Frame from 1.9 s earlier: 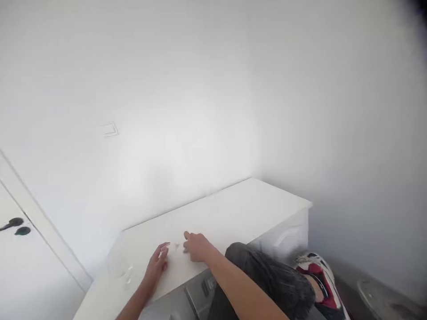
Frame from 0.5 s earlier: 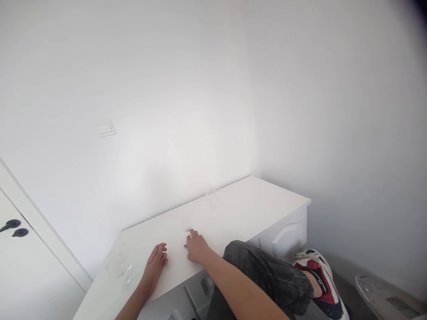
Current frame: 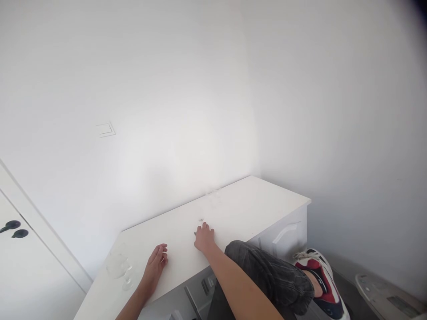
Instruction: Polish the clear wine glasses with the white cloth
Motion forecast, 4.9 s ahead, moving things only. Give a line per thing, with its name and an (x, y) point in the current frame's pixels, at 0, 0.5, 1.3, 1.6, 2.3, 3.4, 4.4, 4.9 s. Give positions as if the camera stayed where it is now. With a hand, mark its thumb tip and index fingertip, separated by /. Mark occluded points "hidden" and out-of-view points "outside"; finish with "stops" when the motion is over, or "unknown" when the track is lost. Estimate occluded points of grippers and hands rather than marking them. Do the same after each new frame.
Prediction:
clear wine glass: (200, 218) (200, 218) (221, 203) (220, 201) stops
clear wine glass: (121, 262) (121, 262) (121, 262) (121, 262) (121, 262) (133, 269) (158, 244) (153, 247)
left hand: (164, 248)/(167, 247) (163, 248)/(168, 250) (163, 248)/(168, 251) (163, 249)/(168, 251) (135, 274)/(138, 273) (124, 270)/(131, 258) (173, 239)/(159, 232) (168, 244)/(153, 238)
right hand: (198, 241)/(199, 231) (197, 242)/(196, 236) (220, 222)/(222, 218) (221, 219)/(223, 216) (212, 220)/(212, 216) (184, 228)/(187, 229) (185, 245)/(180, 214) (184, 232)/(181, 215)

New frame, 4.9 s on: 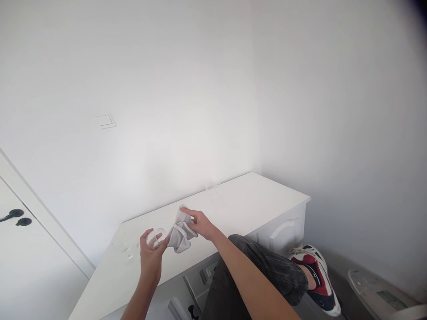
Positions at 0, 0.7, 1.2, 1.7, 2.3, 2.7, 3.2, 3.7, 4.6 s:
clear wine glass: (153, 239) (146, 236) (150, 233) (139, 235) (151, 229) (161, 229) (163, 227) (169, 222) (165, 217)
white cloth: (181, 231) (175, 230) (174, 245) (166, 245) (186, 245) (192, 224) (182, 225) (183, 222) (183, 219)
left hand: (167, 236)/(153, 229) (165, 232)/(148, 225) (168, 231)/(150, 223) (159, 229)/(139, 224) (169, 226)/(153, 219) (171, 223)/(171, 218) (175, 221)/(168, 216) (180, 224)/(177, 215) (176, 214)/(173, 210)
right hand: (183, 225)/(180, 209) (185, 231)/(180, 210) (178, 249)/(171, 232) (183, 261)/(175, 256) (179, 239)/(181, 238) (195, 220)/(196, 212) (183, 227)/(177, 219) (183, 225)/(177, 224) (187, 220)/(182, 218)

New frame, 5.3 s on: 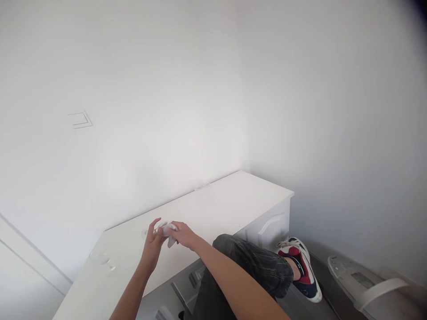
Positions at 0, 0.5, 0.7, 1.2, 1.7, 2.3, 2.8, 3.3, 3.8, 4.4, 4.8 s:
clear wine glass: (159, 231) (173, 223) (171, 230) (172, 231) (170, 233) (174, 236) stops
white cloth: (170, 234) (183, 221) (177, 230) (178, 230) (175, 234) (178, 239) (175, 233) (176, 233) (176, 238) (176, 237) (176, 232)
left hand: (161, 226)/(162, 218) (163, 237)/(155, 229) (167, 239)/(166, 235) (165, 242)/(166, 246) (165, 242)/(165, 247) (167, 242)/(168, 248) (168, 242)/(169, 243) (169, 243)/(170, 242) (169, 244)/(168, 244) (167, 243)/(167, 249) (168, 243)/(169, 245)
right hand: (167, 231)/(167, 233) (182, 216)/(183, 219) (175, 224)/(177, 228) (178, 229)/(176, 230) (173, 229)/(173, 233) (177, 230)/(179, 235) (176, 236)/(172, 236) (178, 239)/(173, 239) (173, 239)/(173, 239) (175, 231)/(176, 236) (178, 238)/(174, 236)

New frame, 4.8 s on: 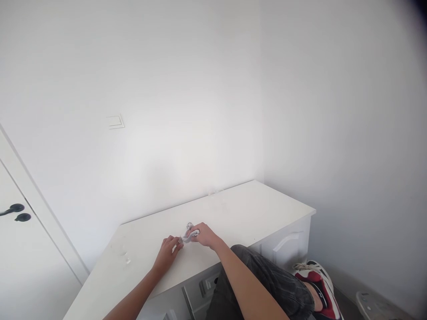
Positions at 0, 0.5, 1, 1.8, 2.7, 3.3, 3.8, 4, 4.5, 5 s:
white cloth: (190, 234) (199, 226) (183, 235) (191, 230) (183, 239) (184, 237) (186, 235) (187, 231) (185, 235) (181, 244)
left hand: (181, 244)/(182, 246) (181, 243)/(178, 250) (179, 244)/(178, 251) (181, 244)/(177, 252) (177, 244)/(176, 251) (178, 242)/(174, 250) (179, 241)/(175, 250) (178, 241)/(176, 248) stops
right hand: (192, 240)/(188, 237) (200, 219)/(197, 222) (182, 244)/(181, 238) (191, 232)/(191, 224) (184, 240)/(182, 232) (185, 238)/(184, 228) (186, 236)/(185, 226) (188, 233)/(187, 223) (186, 236)/(185, 227) (182, 247)/(180, 239)

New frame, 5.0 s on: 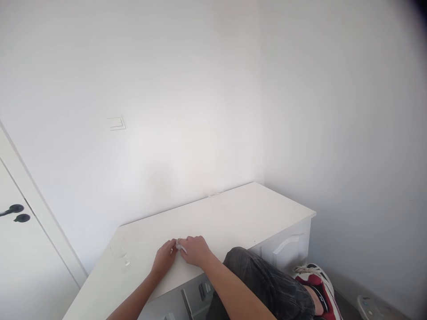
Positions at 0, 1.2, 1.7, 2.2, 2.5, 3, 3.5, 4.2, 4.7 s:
white cloth: (181, 246) (179, 239) (179, 242) (181, 240) (180, 245) (184, 237) (188, 233) (185, 237) (188, 237)
right hand: (182, 249)/(180, 241) (180, 245)/(177, 235) (181, 248)/(177, 237) (182, 246)/(179, 235) (181, 252)/(178, 242) (184, 242)/(182, 233) (188, 234)/(187, 229) (185, 238)/(184, 233) (187, 236)/(185, 232)

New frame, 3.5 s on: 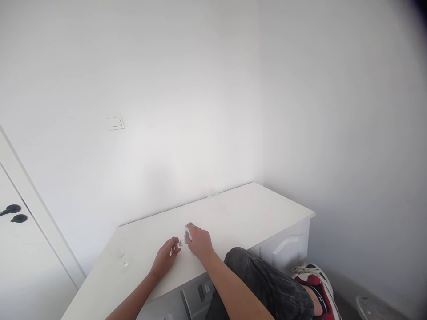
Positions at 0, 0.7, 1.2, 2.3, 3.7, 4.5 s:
clear wine glass: (183, 242) (182, 243) (181, 239) (173, 244) (171, 247) (171, 248)
white cloth: (188, 234) (184, 237) (187, 237) (182, 242) (180, 250) (180, 250)
left hand: (178, 248)/(178, 247) (178, 248)/(179, 245) (176, 244)/(176, 243) (180, 248)/(181, 236) (174, 243)/(174, 243) (172, 241)/(175, 242)
right hand: (187, 235)/(187, 229) (185, 238)/(184, 234) (187, 237)/(185, 233) (185, 249)/(181, 238) (184, 258)/(183, 247) (186, 259)/(182, 247)

